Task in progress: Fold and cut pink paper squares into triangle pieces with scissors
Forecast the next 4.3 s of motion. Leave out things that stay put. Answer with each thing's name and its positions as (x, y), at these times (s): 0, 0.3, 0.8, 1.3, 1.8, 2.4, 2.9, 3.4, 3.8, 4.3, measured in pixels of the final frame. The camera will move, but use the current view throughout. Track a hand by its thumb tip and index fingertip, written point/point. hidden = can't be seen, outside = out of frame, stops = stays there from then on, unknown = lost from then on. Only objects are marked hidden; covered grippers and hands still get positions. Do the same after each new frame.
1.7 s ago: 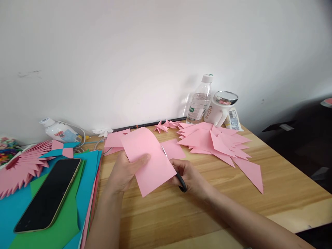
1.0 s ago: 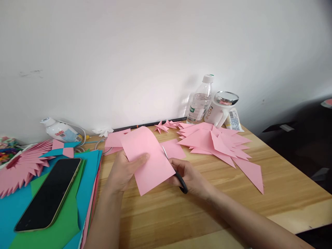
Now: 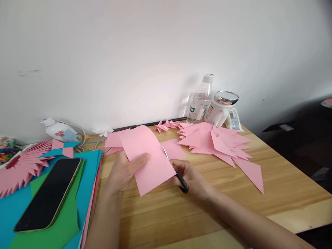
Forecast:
left hand: (151, 154)/(147, 149) (152, 154)/(148, 148) (152, 154)/(148, 148) (153, 155)/(150, 148) (154, 157)/(151, 150) (154, 157)/(151, 150) (154, 157)/(151, 151) (155, 157)/(152, 150) (156, 159)/(155, 153) (159, 161)/(158, 151)

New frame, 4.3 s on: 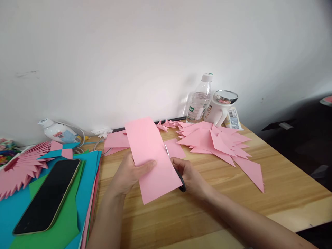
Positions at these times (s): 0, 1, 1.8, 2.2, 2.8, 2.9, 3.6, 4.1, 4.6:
pink paper sheet: (152, 160) (153, 161) (126, 146) (125, 149) (128, 152) (131, 155) (164, 180) (166, 188) (174, 192)
black-handled scissors: (174, 167) (175, 166) (214, 174) (223, 181) stops
left hand: (159, 162)/(158, 151) (160, 162)/(158, 151) (125, 139)/(124, 136) (124, 147)/(126, 142) (129, 152)/(130, 147) (132, 153)/(132, 149) (134, 174)/(129, 161) (144, 195)/(145, 185) (146, 200)/(145, 189)
right hand: (162, 182)/(166, 174) (163, 179)/(166, 174) (219, 179)/(210, 176) (212, 175)/(201, 171) (171, 232)/(166, 233) (185, 188)/(185, 196) (201, 180)/(195, 187) (202, 167)/(200, 180) (154, 226)/(155, 213)

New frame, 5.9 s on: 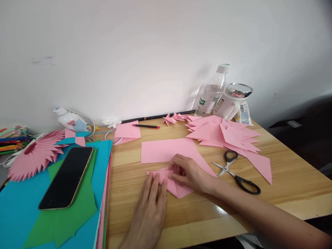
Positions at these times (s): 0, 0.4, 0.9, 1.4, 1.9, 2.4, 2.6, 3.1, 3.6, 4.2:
left hand: (155, 200)/(168, 181) (153, 200)/(166, 180) (154, 202)/(164, 183) (161, 203)/(165, 186) (164, 204)/(165, 187) (165, 204)/(164, 186) (164, 204)/(164, 185) stops
right hand: (171, 175)/(171, 172) (174, 177)/(169, 179) (171, 180)/(165, 180) (172, 183)/(166, 185) (171, 181)/(169, 189) (172, 181)/(165, 182) (172, 181)/(165, 181) (172, 182)/(165, 181) (172, 180)/(165, 176) (172, 178)/(166, 175)

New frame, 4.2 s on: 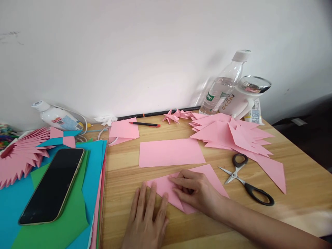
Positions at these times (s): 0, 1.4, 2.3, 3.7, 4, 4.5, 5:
pink paper sheet: (187, 187) (188, 191) (184, 189) (184, 187) (184, 193) (182, 198) (177, 193)
left hand: (166, 215)/(168, 194) outside/(176, 206) outside/(174, 200) outside/(177, 198) outside/(178, 206) (177, 232)/(179, 210) (181, 209)/(183, 206)
right hand: (175, 187)/(167, 182) (177, 186)/(172, 187) (158, 191)/(157, 191) (140, 186)/(141, 182) (155, 172)/(157, 172) (228, 183)/(225, 181) (197, 176)/(193, 168)

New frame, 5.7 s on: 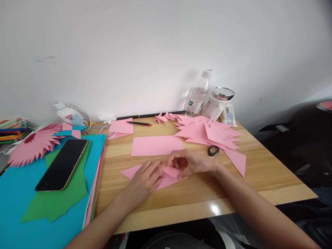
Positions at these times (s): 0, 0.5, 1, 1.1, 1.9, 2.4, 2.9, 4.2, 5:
left hand: (162, 178)/(169, 166) (160, 174)/(167, 165) (158, 170)/(167, 164) (160, 171)/(166, 164) (163, 175)/(167, 164) (164, 176)/(166, 164) (165, 180)/(166, 165) (165, 177)/(171, 169) (164, 177)/(171, 169)
right hand: (179, 183)/(170, 169) (173, 176)/(170, 174) (171, 180)/(168, 175) (170, 180)/(167, 176) (173, 181)/(166, 177) (171, 182)/(166, 178) (172, 181)/(167, 177) (179, 178)/(180, 178) (181, 177)/(182, 181)

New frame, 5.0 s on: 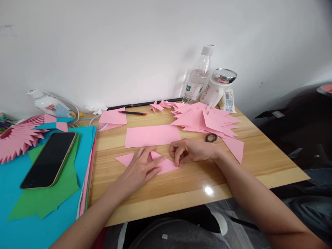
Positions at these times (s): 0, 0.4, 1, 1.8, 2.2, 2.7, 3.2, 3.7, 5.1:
left hand: (159, 168)/(166, 160) (159, 167)/(168, 163) (160, 168)/(168, 166) (158, 171)/(167, 167) (160, 173)/(168, 167) (163, 172)/(169, 164) (159, 171)/(166, 166) (156, 174)/(167, 166) (157, 176)/(166, 168)
right hand: (177, 167)/(177, 171) (176, 167)/(178, 171) (180, 165)/(178, 170) (182, 166)/(180, 171) (181, 175)/(172, 174) (173, 175)/(165, 167) (189, 187)/(176, 177) (171, 161)/(172, 163) (152, 146)/(153, 148)

